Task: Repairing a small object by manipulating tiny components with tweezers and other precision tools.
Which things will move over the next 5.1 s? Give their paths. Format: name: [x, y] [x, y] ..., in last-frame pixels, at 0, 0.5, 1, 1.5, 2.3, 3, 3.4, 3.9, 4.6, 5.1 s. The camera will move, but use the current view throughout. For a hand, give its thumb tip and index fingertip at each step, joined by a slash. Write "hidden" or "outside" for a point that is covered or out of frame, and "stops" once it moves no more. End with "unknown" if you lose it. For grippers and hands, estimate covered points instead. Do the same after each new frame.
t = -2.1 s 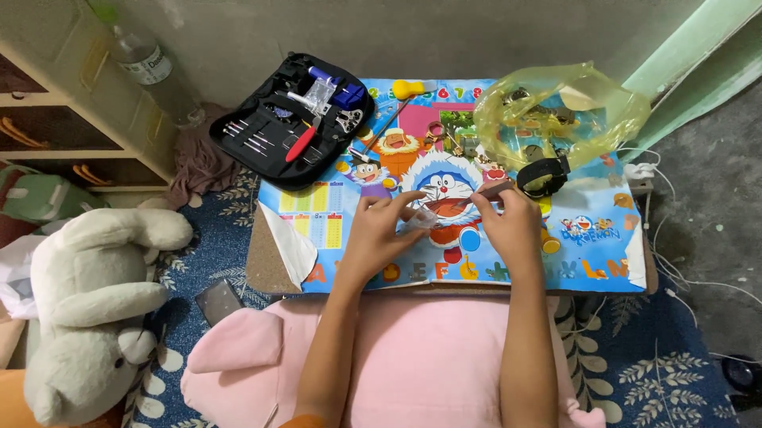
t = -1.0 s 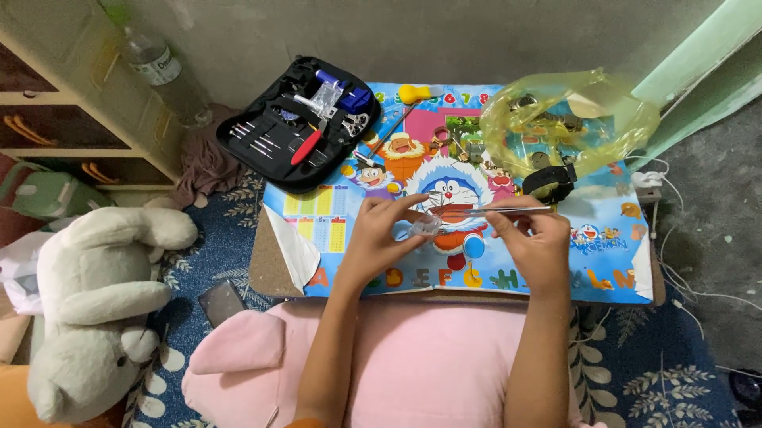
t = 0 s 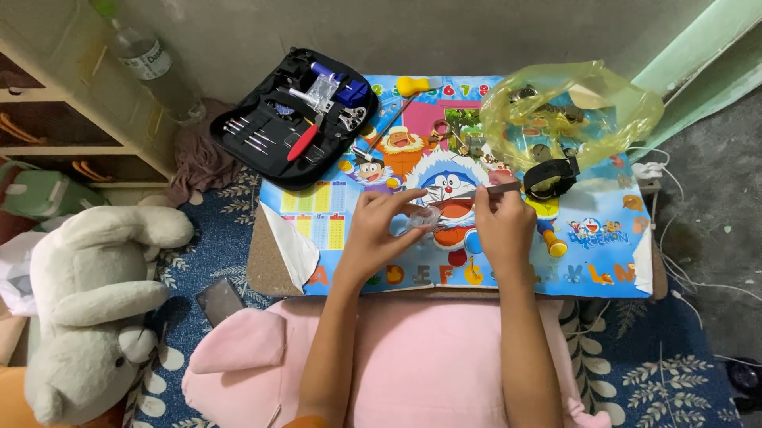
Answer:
metal tweezers: [480, 194] [487, 192] [481, 194] [502, 211] [447, 219] [497, 199] [476, 191] [465, 194] [459, 200] [470, 196]
left hand: [431, 227]/[428, 190] [430, 227]/[429, 191] [430, 226]/[431, 192] [428, 227]/[429, 191] [430, 230]/[437, 199] [430, 226]/[432, 203] [419, 218]/[417, 193] stops
right hand: [483, 189]/[489, 178] [491, 189]/[489, 187] [481, 190]/[481, 196] [490, 208]/[490, 213] [434, 222]/[434, 225] [489, 192]/[484, 203] [471, 186]/[480, 193] [462, 187]/[472, 197] [456, 195]/[465, 207] [472, 190]/[480, 205]

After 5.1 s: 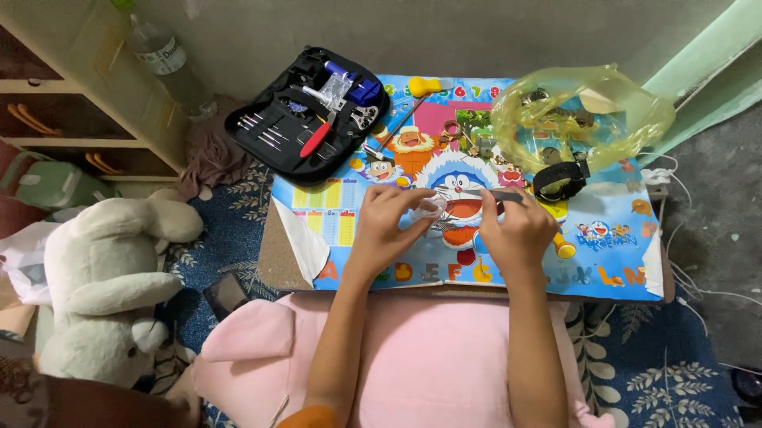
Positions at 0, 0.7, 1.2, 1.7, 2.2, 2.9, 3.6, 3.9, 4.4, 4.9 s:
metal tweezers: [483, 195] [498, 223] [462, 233] [493, 226] [493, 207] [483, 206] [526, 201] [515, 213] [471, 224] [498, 215]
small clear plastic container: [431, 208] [436, 219] [438, 230] [437, 219] [433, 212] [436, 216] [439, 219] [438, 219] [444, 229] [437, 221]
left hand: [434, 215]/[436, 190] [438, 228]/[443, 197] [449, 239]/[456, 209] [439, 228]/[441, 199] [437, 220]/[434, 190] [440, 225]/[436, 193] [443, 230]/[442, 197] [443, 231]/[442, 196] [449, 238]/[454, 209] [444, 231]/[451, 205]
right hand: [486, 189]/[493, 204] [488, 212]/[487, 229] [451, 230]/[460, 237] [478, 217]/[485, 231] [486, 206]/[494, 210] [475, 206]/[477, 209] [531, 198]/[517, 205] [511, 208]/[500, 217] [449, 227]/[460, 236] [488, 207]/[489, 223]

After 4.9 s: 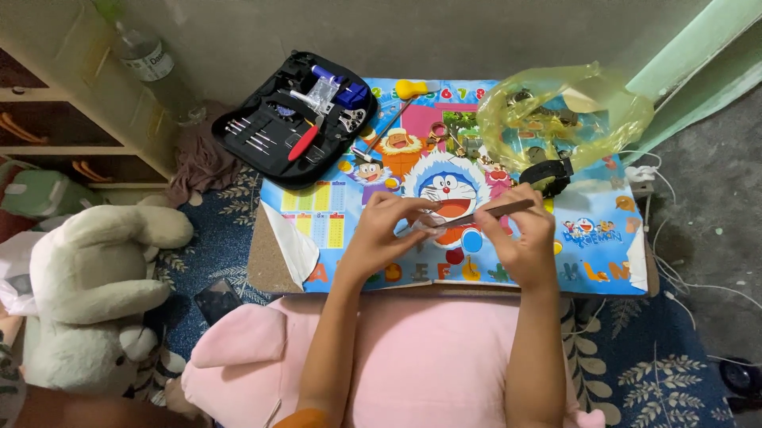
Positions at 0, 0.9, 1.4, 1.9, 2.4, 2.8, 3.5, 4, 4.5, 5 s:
metal tweezers: [485, 214] [466, 204] [461, 206] [460, 206] [498, 198] [516, 200] [481, 211] [455, 222] [484, 212] [483, 208]
small clear plastic container: [425, 221] [422, 217] [424, 216] [425, 216] [427, 214] [426, 213] [425, 219] [427, 222] [420, 211] [417, 204]
left hand: [432, 231]/[438, 204] [427, 227]/[424, 197] [430, 227]/[427, 197] [430, 225]/[429, 197] [433, 226]/[431, 198] [432, 221]/[430, 195] [435, 228]/[434, 200] [433, 229]/[436, 203] [424, 216]/[427, 196] [424, 206]/[421, 185]
right hand: [474, 206]/[476, 221] [458, 203]/[462, 208] [450, 205]/[456, 211] [450, 203]/[453, 209] [494, 192]/[488, 205] [522, 193]/[506, 208] [479, 204]/[471, 213] [436, 223]/[436, 223] [474, 203]/[471, 210] [475, 209]/[474, 213]

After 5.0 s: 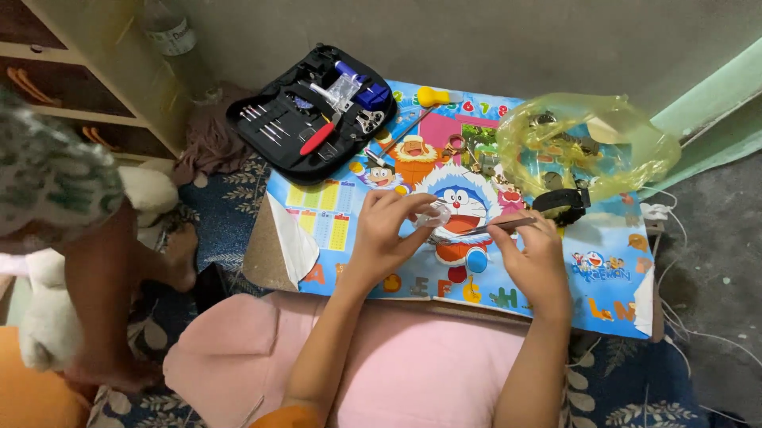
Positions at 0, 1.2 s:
metal tweezers: [498, 226] [479, 220]
right hand: [489, 226]/[488, 229] [474, 214]/[475, 217]

